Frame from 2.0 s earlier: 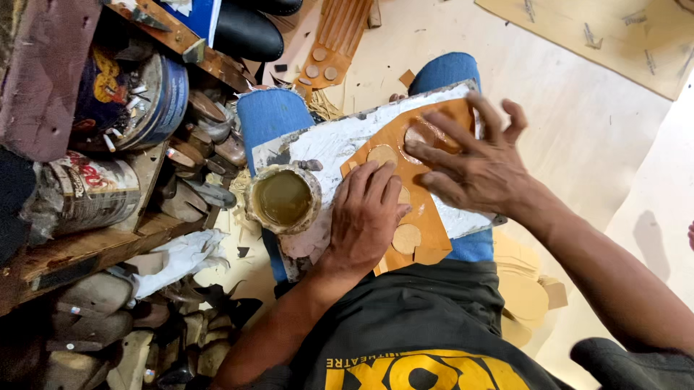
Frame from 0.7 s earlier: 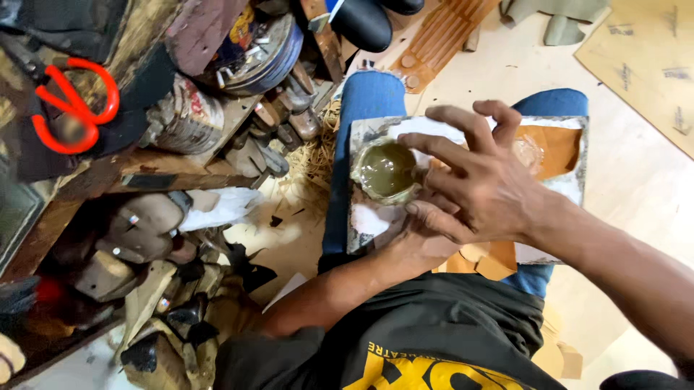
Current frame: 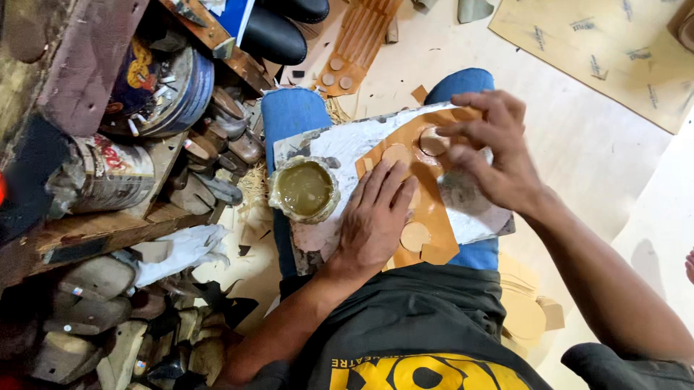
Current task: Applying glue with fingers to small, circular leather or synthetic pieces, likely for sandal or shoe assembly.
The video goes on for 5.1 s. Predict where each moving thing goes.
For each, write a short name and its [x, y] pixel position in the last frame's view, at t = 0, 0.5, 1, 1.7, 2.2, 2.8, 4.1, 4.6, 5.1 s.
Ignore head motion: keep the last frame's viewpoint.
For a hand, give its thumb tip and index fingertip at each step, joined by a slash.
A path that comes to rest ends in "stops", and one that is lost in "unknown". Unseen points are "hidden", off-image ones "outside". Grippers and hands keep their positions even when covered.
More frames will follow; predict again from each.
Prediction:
orange leather piece with round pads: [418, 173] [419, 174] [419, 174] [421, 173] [417, 172] [420, 173] [444, 149] [417, 173] [416, 179]
left hand: [411, 208]/[412, 177] [414, 208]/[413, 178] [409, 214]/[412, 180] [411, 212]/[414, 173] [411, 208]/[408, 180] [412, 213]/[410, 184] [373, 208]/[372, 176] [410, 212]/[411, 187] [409, 209]/[411, 186]
right hand: [449, 148]/[438, 125] [430, 168]/[431, 125] [454, 177]/[436, 152] [444, 183]/[449, 140] [419, 183]/[429, 166] [437, 147]/[433, 130] [326, 228]/[346, 201] [489, 135]/[476, 134] [424, 162]/[399, 137]

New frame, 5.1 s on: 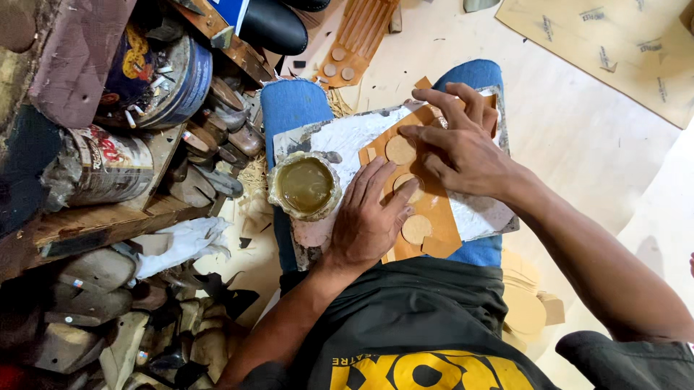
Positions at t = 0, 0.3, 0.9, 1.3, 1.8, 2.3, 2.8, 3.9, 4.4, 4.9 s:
orange leather piece with round pads: [421, 173] [419, 171] [418, 182] [417, 177] [421, 171] [421, 171] [427, 148] [411, 175] stops
left hand: [413, 204]/[416, 181] [414, 203]/[415, 180] [408, 210]/[394, 189] [400, 213]/[384, 195] [400, 208]/[386, 191] [401, 218]/[383, 194] [386, 219]/[375, 179] [396, 215]/[383, 187] stops
right hand: [430, 156]/[404, 130] [441, 180]/[418, 147] [399, 154]/[383, 153] [400, 160]/[386, 169] [430, 152]/[412, 137] [435, 180]/[410, 157] [304, 240]/[323, 198] [415, 154]/[391, 140] [421, 170]/[414, 168] [407, 189]/[393, 158]

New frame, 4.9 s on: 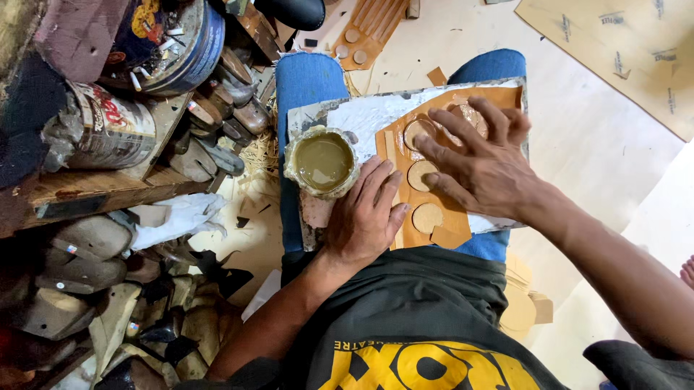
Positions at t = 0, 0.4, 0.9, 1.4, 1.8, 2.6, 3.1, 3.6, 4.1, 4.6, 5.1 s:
orange leather piece with round pads: [436, 161] [436, 161] [435, 160] [438, 161] [438, 159] [440, 158] [451, 155] [457, 121] [449, 111] [445, 112] [450, 121]
left hand: [410, 202]/[400, 174] [404, 203]/[399, 176] [404, 202]/[395, 179] [405, 201]/[399, 179] [406, 199]/[399, 177] [409, 201]/[399, 183] [422, 231]/[421, 193] [416, 185]/[420, 151] [426, 212]/[428, 176] [425, 218]/[419, 173] [428, 220]/[428, 173]
right hand: [425, 176]/[413, 144] [430, 182]/[406, 138] [435, 169]/[413, 132] [439, 171]/[413, 141] [432, 160]/[425, 114] [400, 173]/[401, 153] [529, 111]/[555, 56] [592, 69]/[626, 37] [361, 231]/[345, 172] [350, 205]/[347, 170] [466, 133]/[463, 130]

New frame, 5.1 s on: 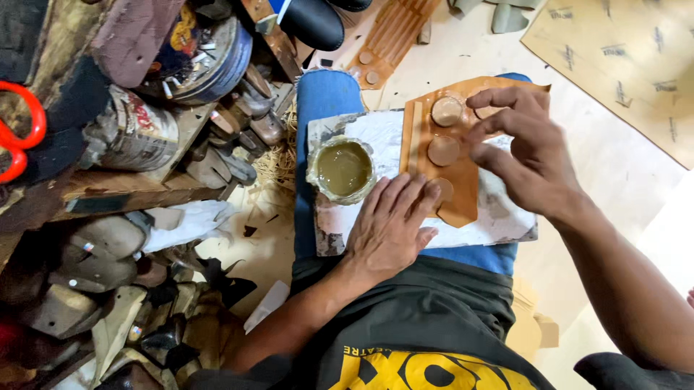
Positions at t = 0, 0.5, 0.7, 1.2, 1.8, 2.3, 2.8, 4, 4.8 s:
right hand: [474, 149]/[471, 146] [443, 173]/[441, 158] [444, 183]/[418, 147] [470, 156]/[446, 139] [458, 196]/[457, 167] [485, 177]/[459, 143] [442, 158]/[429, 160] [434, 188]/[423, 136] [442, 182]/[422, 151]

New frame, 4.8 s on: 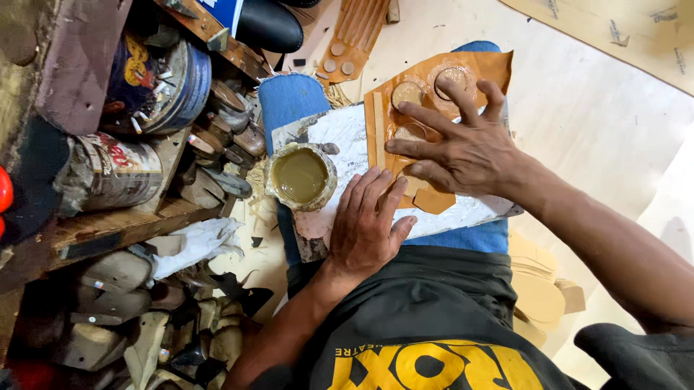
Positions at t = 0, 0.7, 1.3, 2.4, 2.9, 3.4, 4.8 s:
left hand: [414, 218]/[403, 182] [413, 217]/[403, 181] [415, 212]/[398, 183] [412, 213]/[397, 184] [412, 209]/[397, 187] [403, 196]/[398, 171] [425, 242]/[419, 205]
right hand: [409, 170]/[386, 141] [405, 168]/[395, 128] [409, 187]/[419, 164] [422, 168]/[427, 137] [419, 165]/[423, 159] [442, 218]/[459, 172] [364, 245]/[331, 189]

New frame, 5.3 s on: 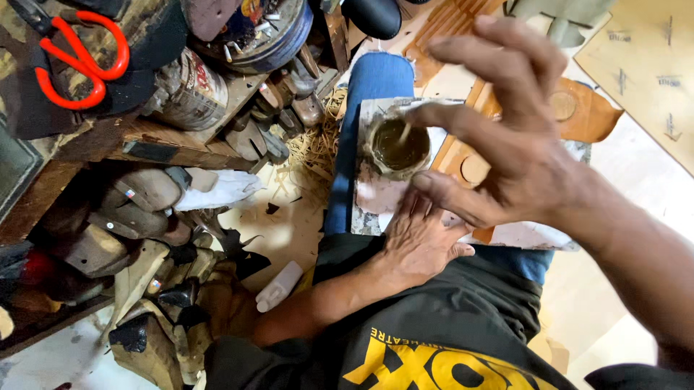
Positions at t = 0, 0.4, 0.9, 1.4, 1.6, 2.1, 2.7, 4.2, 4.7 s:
left hand: [474, 252]/[483, 211] [470, 251]/[484, 211] [467, 250]/[485, 213] [475, 249]/[487, 211] [475, 247]/[488, 212] [475, 245]/[485, 208] [472, 247]/[484, 211] [457, 251]/[477, 216] [448, 253]/[475, 215]
right hand: [415, 182]/[415, 121] [427, 188]/[436, 145] [519, 175]/[503, 159] [514, 191]/[494, 163] [503, 195]/[486, 161] [464, 178]/[459, 171] [507, 182]/[480, 160] [491, 197]/[491, 174] [477, 191]/[475, 148]

